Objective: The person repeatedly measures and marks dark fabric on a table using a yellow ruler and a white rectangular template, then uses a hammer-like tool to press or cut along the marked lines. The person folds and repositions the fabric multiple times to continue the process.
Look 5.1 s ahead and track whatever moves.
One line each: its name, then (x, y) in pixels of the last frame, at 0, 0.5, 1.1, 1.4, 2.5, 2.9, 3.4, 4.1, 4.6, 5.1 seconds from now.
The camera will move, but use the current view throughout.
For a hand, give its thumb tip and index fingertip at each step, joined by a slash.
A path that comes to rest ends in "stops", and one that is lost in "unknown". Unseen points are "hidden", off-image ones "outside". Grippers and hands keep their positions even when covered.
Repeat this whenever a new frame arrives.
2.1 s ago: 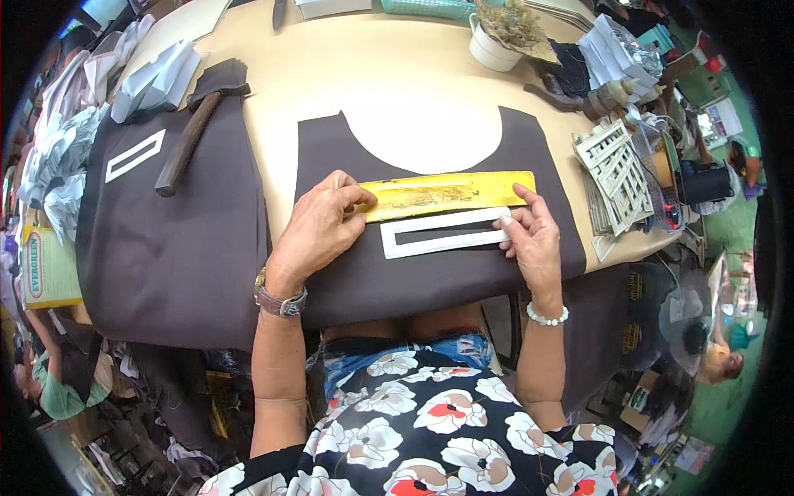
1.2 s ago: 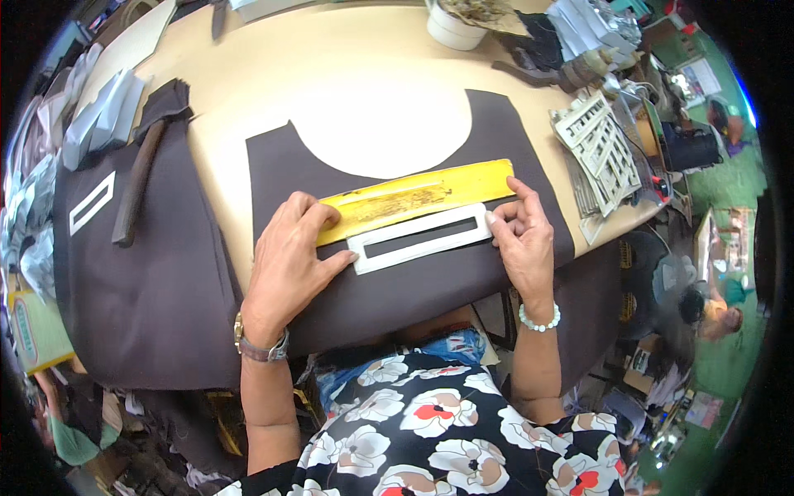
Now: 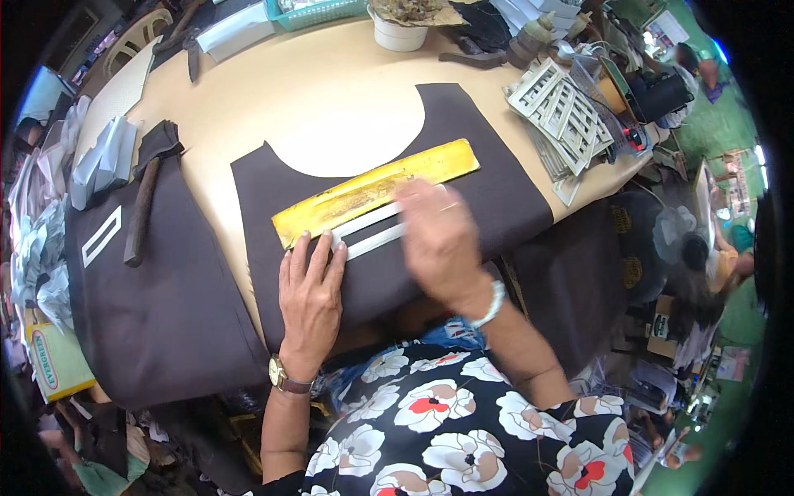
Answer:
yellow ruler: (376, 190) (376, 190) (376, 190) (376, 190) (376, 190) (376, 190) (357, 178) (332, 87) stops
white rectangular slotted template: (382, 227) (389, 222) (389, 222) (389, 222) (389, 222) (389, 222) (389, 222) (387, 218) (394, 236) outside
dark fabric panel with curved cutout: (391, 267) (391, 267) (391, 267) (391, 267) (391, 267) (391, 267) (391, 267) (397, 259) (404, 269) (206, 437)
left hand: (329, 274)/(339, 246) (327, 276)/(336, 248) (325, 272)/(338, 243) (325, 271)/(337, 242) (325, 275)/(336, 245) (325, 202)/(322, 164) (273, 191)/(238, 169) (297, 253)/(270, 235) (298, 285)/(269, 256) unknown
right hand: (408, 226)/(397, 198) (440, 224)/(426, 192) (448, 205)/(438, 182) (430, 226)/(423, 193) (390, 262)/(383, 223) (437, 127)/(444, 87) (378, 173)/(365, 137) (478, 139)/(488, 134) (496, 137)/(500, 143) (286, 481)/(229, 462)

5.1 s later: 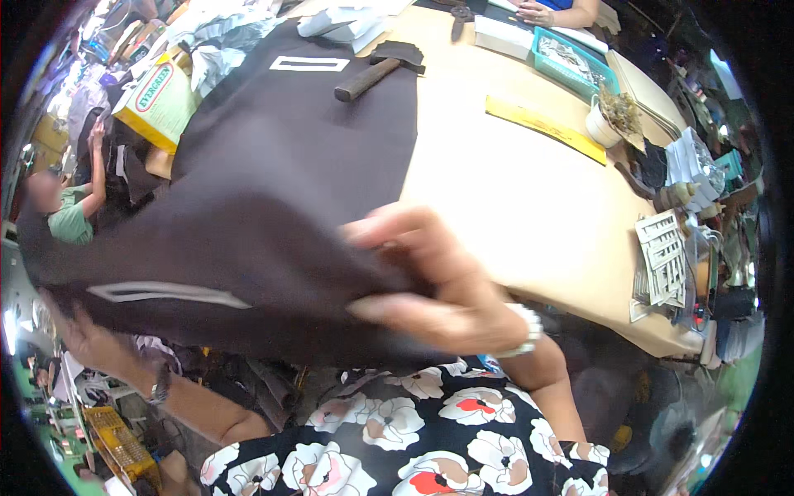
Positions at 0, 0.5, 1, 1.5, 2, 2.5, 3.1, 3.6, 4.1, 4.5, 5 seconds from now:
white rectangular slotted template: (170, 294) (136, 171) (301, 85) (315, 60) stops
dark fabric panel with curved cutout: (254, 254) (213, 227) (296, 158) (315, 127) (314, 129) (320, 129) (318, 135) stops
wooden-handled hammer: (373, 74) (373, 74) hidden hidden hidden hidden (427, 84) (438, 68) (380, 74) stops
left hand: (71, 303)/(48, 288) (77, 178)/(66, 165) (247, 80)/(245, 55) (272, 56)/(267, 39) (295, 66)/(280, 54) (348, 66)/(336, 60) (360, 72)/(337, 59) (357, 73)/(336, 61) (340, 69)/(333, 60) (306, 63)/(305, 54) (306, 62)/(305, 54)
right hand: (369, 312)/(360, 244) (284, 187)/(271, 112) (403, 123)/(417, 76) (400, 84)/(415, 49) (392, 78)/(406, 64) (408, 90)/(413, 79) (409, 76)/(433, 62) (426, 79)/(448, 64) (351, 103)/(373, 84) (503, 308)/(511, 299) (560, 335)/(568, 328)

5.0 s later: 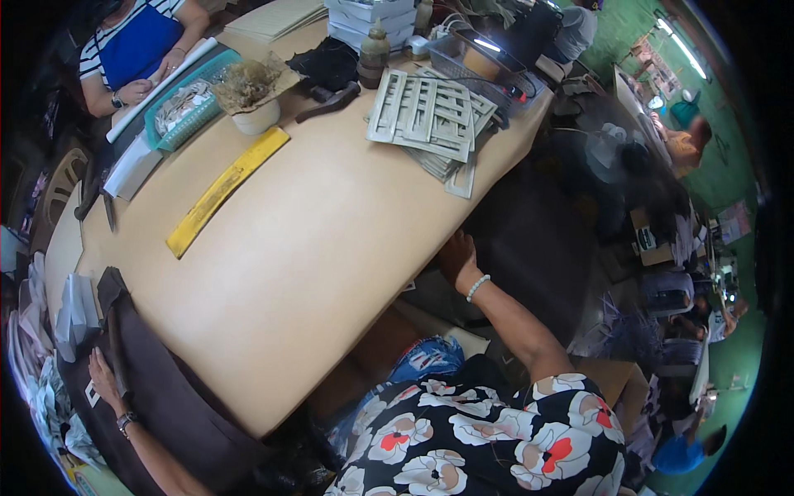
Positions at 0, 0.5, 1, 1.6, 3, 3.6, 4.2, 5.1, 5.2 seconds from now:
yellow ruler: (225, 187) (225, 187) (225, 187) (225, 187) (225, 187) (225, 187) (225, 187) (228, 261) (280, 280)
dark fabric panel with curved cutout: (533, 236) (534, 253) (532, 253) (536, 257) (397, 209) (289, 292) (310, 311) (332, 326) (332, 326)
left hand: (98, 355)/(91, 348) (99, 356)/(92, 350) (99, 358)/(91, 350) (99, 360)/(91, 349) (322, 362)/(275, 323) (224, 396)/(187, 381) (357, 333)/(305, 304) (356, 336)/(311, 311) (352, 341)/(309, 316)
right hand: (442, 253)/(441, 239) (460, 245)/(459, 242) (473, 240)/(477, 229) (479, 237)/(482, 236) (166, 283)/(168, 282) (323, 229)/(325, 182) (324, 239)/(322, 203) (206, 250)/(220, 224) (252, 253)/(259, 227)

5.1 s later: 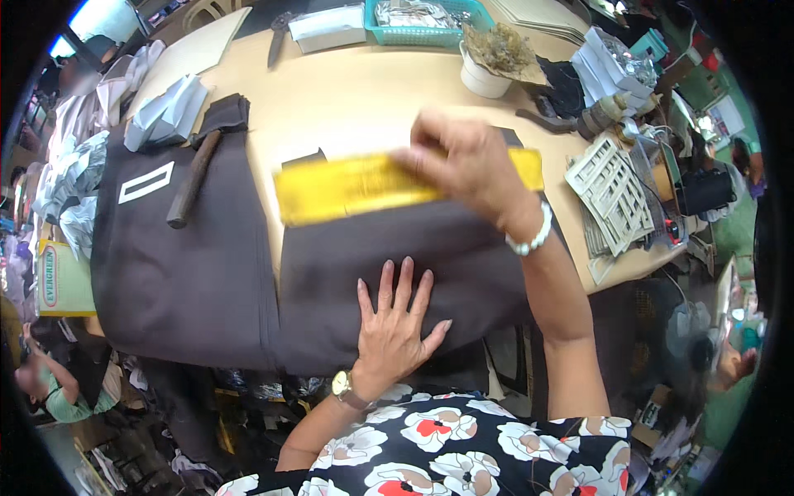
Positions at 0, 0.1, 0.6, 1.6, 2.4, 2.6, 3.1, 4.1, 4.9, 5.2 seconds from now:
yellow ruler: (407, 182) (434, 234) (443, 250) (430, 235) stops
left hand: (444, 324)/(428, 276) (440, 326)/(427, 281) (377, 290)/(342, 246) (344, 285)/(342, 256) (341, 284)/(343, 260) (339, 288)/(342, 262) (339, 290)/(340, 262) (342, 291)/(340, 260) (345, 288)/(346, 260) (349, 286)/(348, 259)
right hand: (399, 157)/(426, 146) (434, 193)/(453, 178) (539, 249)/(544, 225) (527, 254)/(526, 237) (527, 258)/(528, 238) (526, 259)/(527, 239) (525, 260)/(527, 239) (523, 260)/(528, 238) stops

